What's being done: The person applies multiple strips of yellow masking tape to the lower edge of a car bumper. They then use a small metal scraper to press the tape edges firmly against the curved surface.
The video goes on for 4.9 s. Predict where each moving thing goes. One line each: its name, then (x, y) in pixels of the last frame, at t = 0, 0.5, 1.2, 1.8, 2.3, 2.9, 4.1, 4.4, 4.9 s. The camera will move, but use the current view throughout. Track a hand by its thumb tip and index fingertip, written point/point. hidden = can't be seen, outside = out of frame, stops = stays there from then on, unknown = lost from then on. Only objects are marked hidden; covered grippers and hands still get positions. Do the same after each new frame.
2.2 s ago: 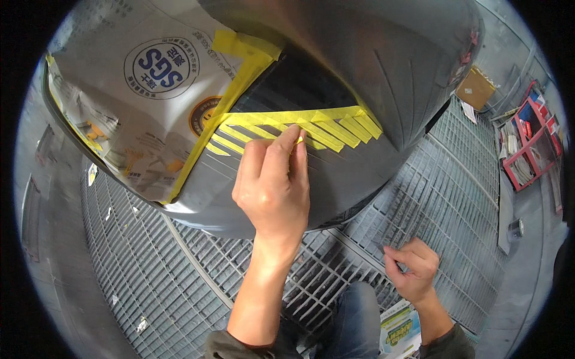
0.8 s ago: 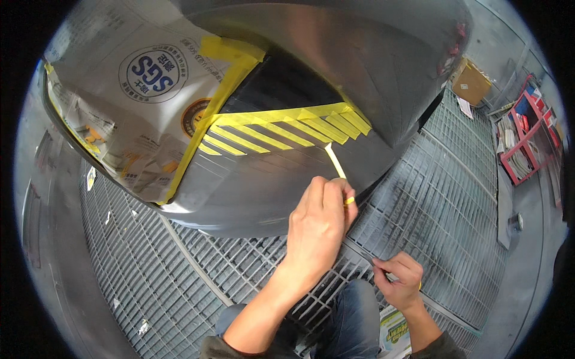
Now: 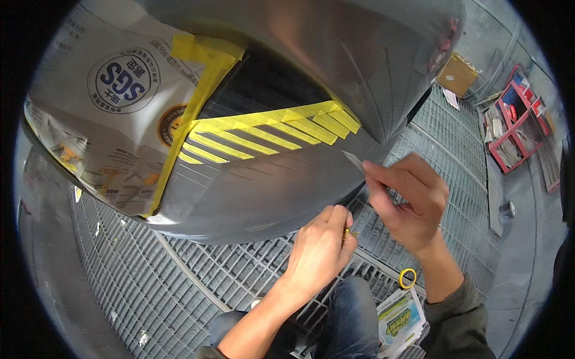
small metal scraper blade: (353, 161) (315, 128) (307, 128) (305, 127) (304, 126) (305, 126) (303, 127) stops
left hand: (348, 233)/(344, 227) (355, 227)/(339, 236) stops
right hand: (373, 180)/(369, 167) (339, 150)/(324, 136) (338, 154)/(324, 133) (338, 151)/(324, 132) (338, 150)/(319, 130) (340, 153)/(315, 130) (338, 159)/(314, 132) (334, 162)/(311, 135) (331, 169)/(307, 139)

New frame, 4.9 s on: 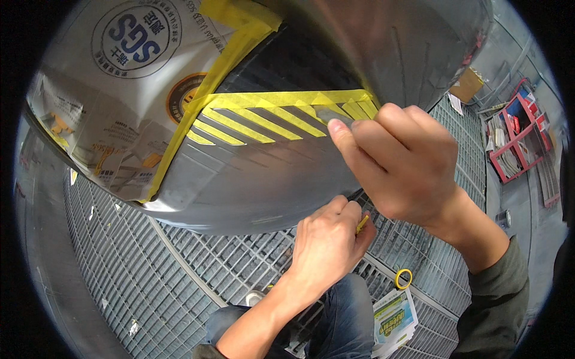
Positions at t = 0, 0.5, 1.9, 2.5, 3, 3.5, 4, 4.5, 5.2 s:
small metal scraper blade: (327, 115) (343, 124) (338, 115) (360, 133) (364, 136) stops
right hand: (356, 160)/(336, 126) (369, 164)/(358, 136) (357, 146)/(349, 126) (376, 153)/(369, 139) (379, 154)/(373, 142) (382, 157)/(372, 143) (383, 159)/(375, 143) (395, 171)/(385, 146) (396, 163)/(383, 141)

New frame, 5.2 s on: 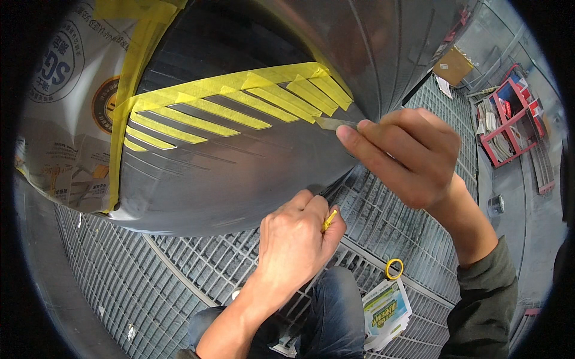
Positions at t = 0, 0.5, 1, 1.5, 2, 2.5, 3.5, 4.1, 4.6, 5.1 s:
small metal scraper blade: (332, 124) (331, 122) (336, 116) (345, 129) (340, 126) (338, 126) (343, 236) (348, 245) (341, 252) (338, 257)
narrow yellow masking tape scrap: (329, 220) (329, 219) (328, 219) (327, 221) (326, 221) (326, 220) (253, 138) (278, 143) (299, 148) (281, 151)
left hand: (335, 215)/(320, 222) (334, 215)/(320, 221) (333, 216)/(319, 222) (334, 213)/(316, 225) (334, 213)/(315, 225) (333, 213)/(314, 224) (255, 128)/(249, 94) (284, 125)/(282, 108) (310, 136)/(293, 139) (294, 131)/(287, 125)
right hand: (371, 155)/(352, 128) (368, 147)/(349, 125) (377, 142)/(354, 119) (361, 151)/(357, 130) (355, 147)/(349, 127) (353, 142)/(346, 125) (348, 247)/(349, 235) (353, 255)/(353, 244) (346, 261)/(346, 252) (342, 265)/(342, 256)

